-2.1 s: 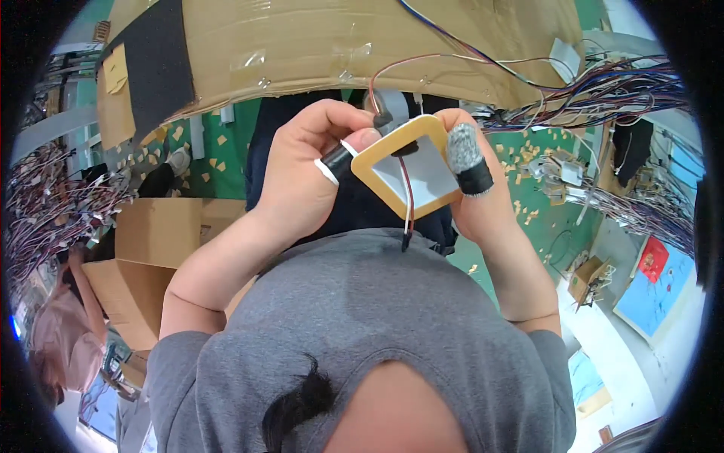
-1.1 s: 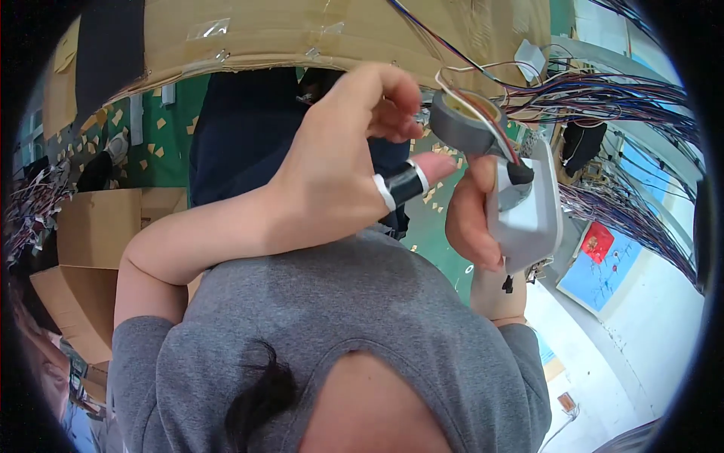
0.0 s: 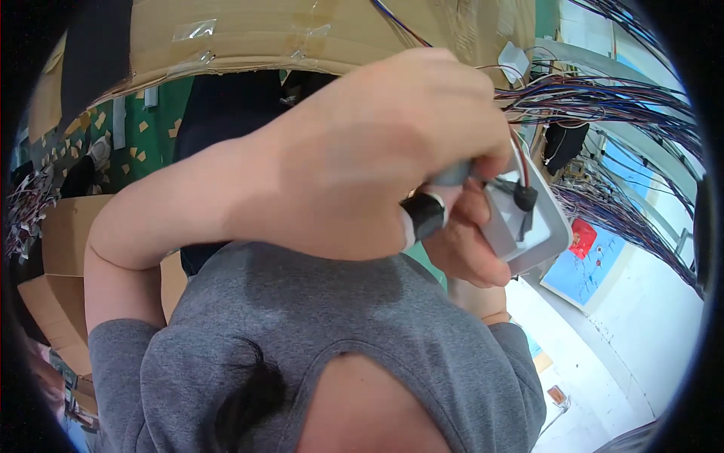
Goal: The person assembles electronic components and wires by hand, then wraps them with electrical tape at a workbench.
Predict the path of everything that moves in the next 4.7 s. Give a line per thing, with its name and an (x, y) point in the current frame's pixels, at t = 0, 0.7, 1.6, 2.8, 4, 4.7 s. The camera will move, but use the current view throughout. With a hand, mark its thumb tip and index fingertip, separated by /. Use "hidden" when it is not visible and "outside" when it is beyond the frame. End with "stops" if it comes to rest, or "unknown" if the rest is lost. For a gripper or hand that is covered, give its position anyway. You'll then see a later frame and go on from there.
white plastic housing with tan rim and wires: (527, 213) (505, 210) (468, 203) (452, 245) (450, 196) (440, 162)
gray electrical tape roll: (452, 170) hidden (387, 181) (375, 185) (351, 180) (342, 218)
left hand: (449, 195)/(477, 163) (416, 160)/(453, 142) (424, 204)/(407, 172) (369, 249)/(389, 240) (397, 254)/(393, 176) (388, 181)/(373, 168)
right hand: (479, 164)/(460, 178) (485, 154)/(456, 194) (502, 146)/(439, 137) (539, 258)/(462, 196) (406, 226)/(456, 150) (417, 176)/(465, 138)

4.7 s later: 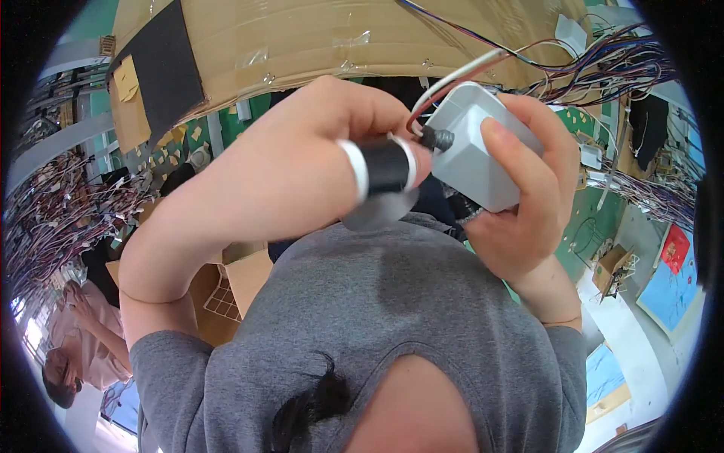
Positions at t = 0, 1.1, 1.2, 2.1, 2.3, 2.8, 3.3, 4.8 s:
white plastic housing with tan rim and wires: (481, 147) (478, 177) (474, 167) (443, 178) (459, 199) (477, 169) (471, 202) (436, 197)
gray electrical tape roll: (380, 206) (383, 181) (379, 141) (411, 126) (412, 146) (427, 141) (432, 134) (450, 153)
left hand: (417, 169)/(412, 159) (436, 195)/(425, 155) (437, 181)/(423, 153) (425, 98)/(439, 81) (432, 212)/(439, 135) (425, 160)/(405, 149) (457, 185)/(479, 81) (429, 145)/(417, 132)
right hand: (469, 167)/(492, 116) (461, 214)/(461, 144) (445, 201)/(468, 128) (432, 205)/(436, 152) (443, 226)/(436, 156) (462, 179)/(463, 130) (469, 217)/(456, 171) (426, 200)/(434, 147)

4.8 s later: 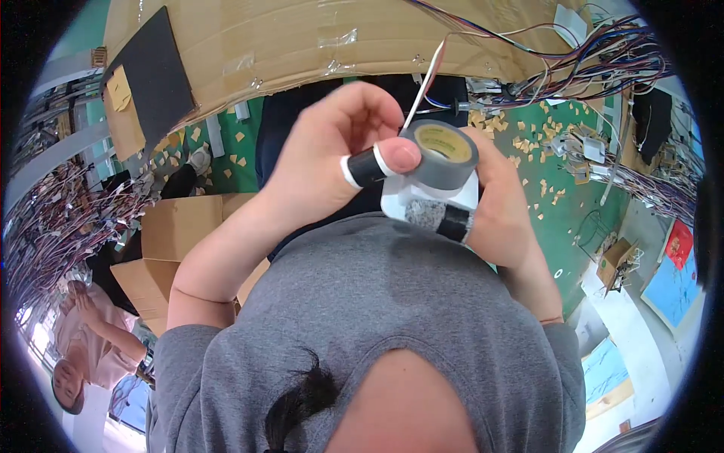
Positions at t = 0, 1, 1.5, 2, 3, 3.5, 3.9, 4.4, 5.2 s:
white plastic housing with tan rim and wires: (428, 198) (353, 157) (383, 138) (320, 168) (467, 143) (488, 141) hidden hidden hidden
gray electrical tape roll: (439, 154) (369, 143) (372, 160) hidden hidden hidden hidden hidden hidden
left hand: (415, 146)/(406, 131) (352, 144)/(335, 137) (348, 146)/(333, 130) (273, 104)/(288, 125) outside (424, 109)/(460, 86) outside outside outside
right hand: (417, 201)/(425, 146) (384, 126)/(376, 122) (424, 120)/(405, 83) (315, 207)/(314, 114) (486, 83)/(495, 46) (577, 168)/(576, 155) (511, 13)/(519, 1) outside (578, 76)/(575, 65)

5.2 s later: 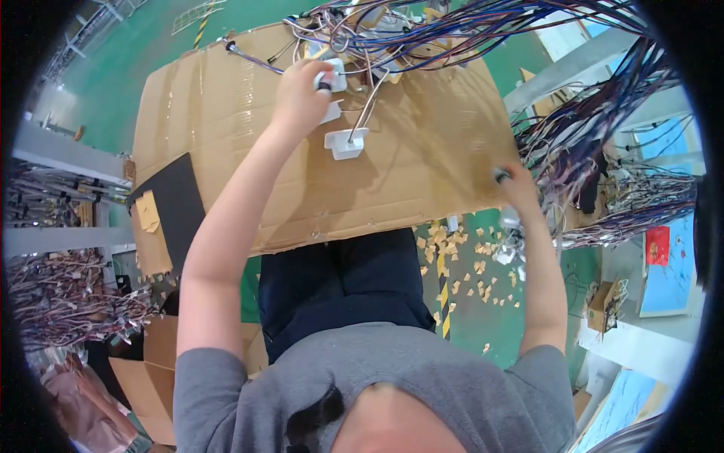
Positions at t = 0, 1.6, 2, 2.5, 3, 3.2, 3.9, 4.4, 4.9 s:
white plastic housing with tan rim and wires: (346, 143) (371, 310) (329, 313) (356, 298) (365, 298) (373, 307) (367, 306) (355, 301) (332, 289)
white plastic housing with foam-sleeved wires: (333, 75) (317, 198) stops
left hand: (326, 86)/(328, 73) (378, 298)/(378, 297) (268, 265)/(306, 257) (270, 301)/(303, 286) (338, 322)/(333, 292) (338, 316)/(335, 300) (335, 312)/(339, 301) (329, 288)/(331, 282) (326, 295)/(316, 262)
right hand: (503, 175)/(501, 165) (618, 93)/(578, 60) (320, 319)/(301, 294) (329, 331)/(338, 293) (351, 318)/(355, 284) (345, 335)/(344, 290) (350, 340)/(354, 285) (346, 319)/(349, 278) (351, 302)/(355, 290)

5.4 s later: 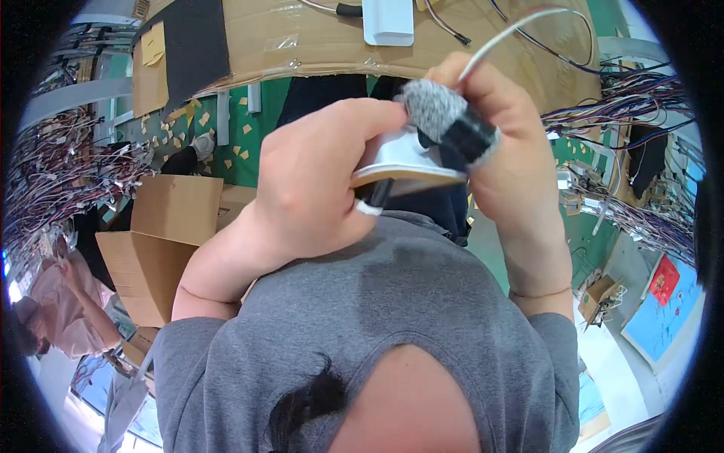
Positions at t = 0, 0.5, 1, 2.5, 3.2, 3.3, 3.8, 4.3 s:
gray electrical tape roll: hidden (475, 155) (452, 177) (457, 186) (424, 138) (419, 132) (391, 99) (396, 125)
white plastic housing with tan rim and wires: (407, 164) (413, 180) (422, 221) (410, 215) (425, 236) (426, 238) (412, 160) (463, 160)
left hand: (382, 170)/(399, 116) (417, 185)/(421, 152) (441, 195)/(434, 191) (384, 211)/(388, 200) (421, 221)/(430, 217) (422, 224)/(430, 219) (379, 131)/(382, 124) (423, 159)/(433, 115)
right hand: (414, 117)/(411, 100) (478, 223)/(453, 162) (477, 226)/(428, 139) (473, 244)/(446, 215) (482, 248)/(465, 223) (483, 238)/(466, 217) (422, 174)/(437, 122) (435, 210)/(452, 117)

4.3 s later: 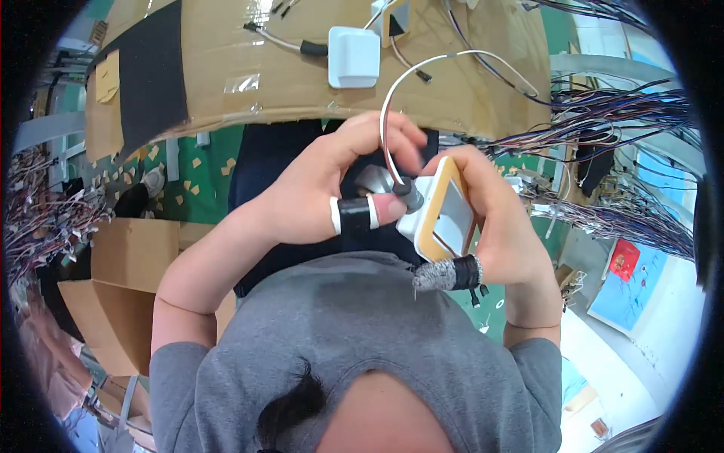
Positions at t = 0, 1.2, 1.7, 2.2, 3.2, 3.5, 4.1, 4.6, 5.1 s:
gray electrical tape roll: (377, 182) hidden (321, 204) (308, 201) (379, 218) (357, 257) (387, 271) (361, 205) (443, 170)
white plastic housing with tan rim and wires: (439, 212) (407, 185) (411, 225) (403, 222) (419, 198) (416, 230) (430, 212) (399, 244) (423, 255)
left hand: (407, 219)/(410, 168) (399, 182)/(378, 182) (379, 238)/(356, 202) (336, 222)/(341, 206) (357, 211)/(385, 185) (365, 230)/(390, 218) (375, 280)/(391, 222) (404, 168)/(377, 82) (415, 255)/(473, 221)
right hand: (415, 260)/(428, 170) (415, 215)/(425, 157) (422, 222)/(382, 187) (405, 233)/(403, 191) (413, 226)/(420, 185) (394, 251)/(402, 197) (402, 233)/(423, 192) (444, 192)/(367, 200) (452, 194)/(379, 214)

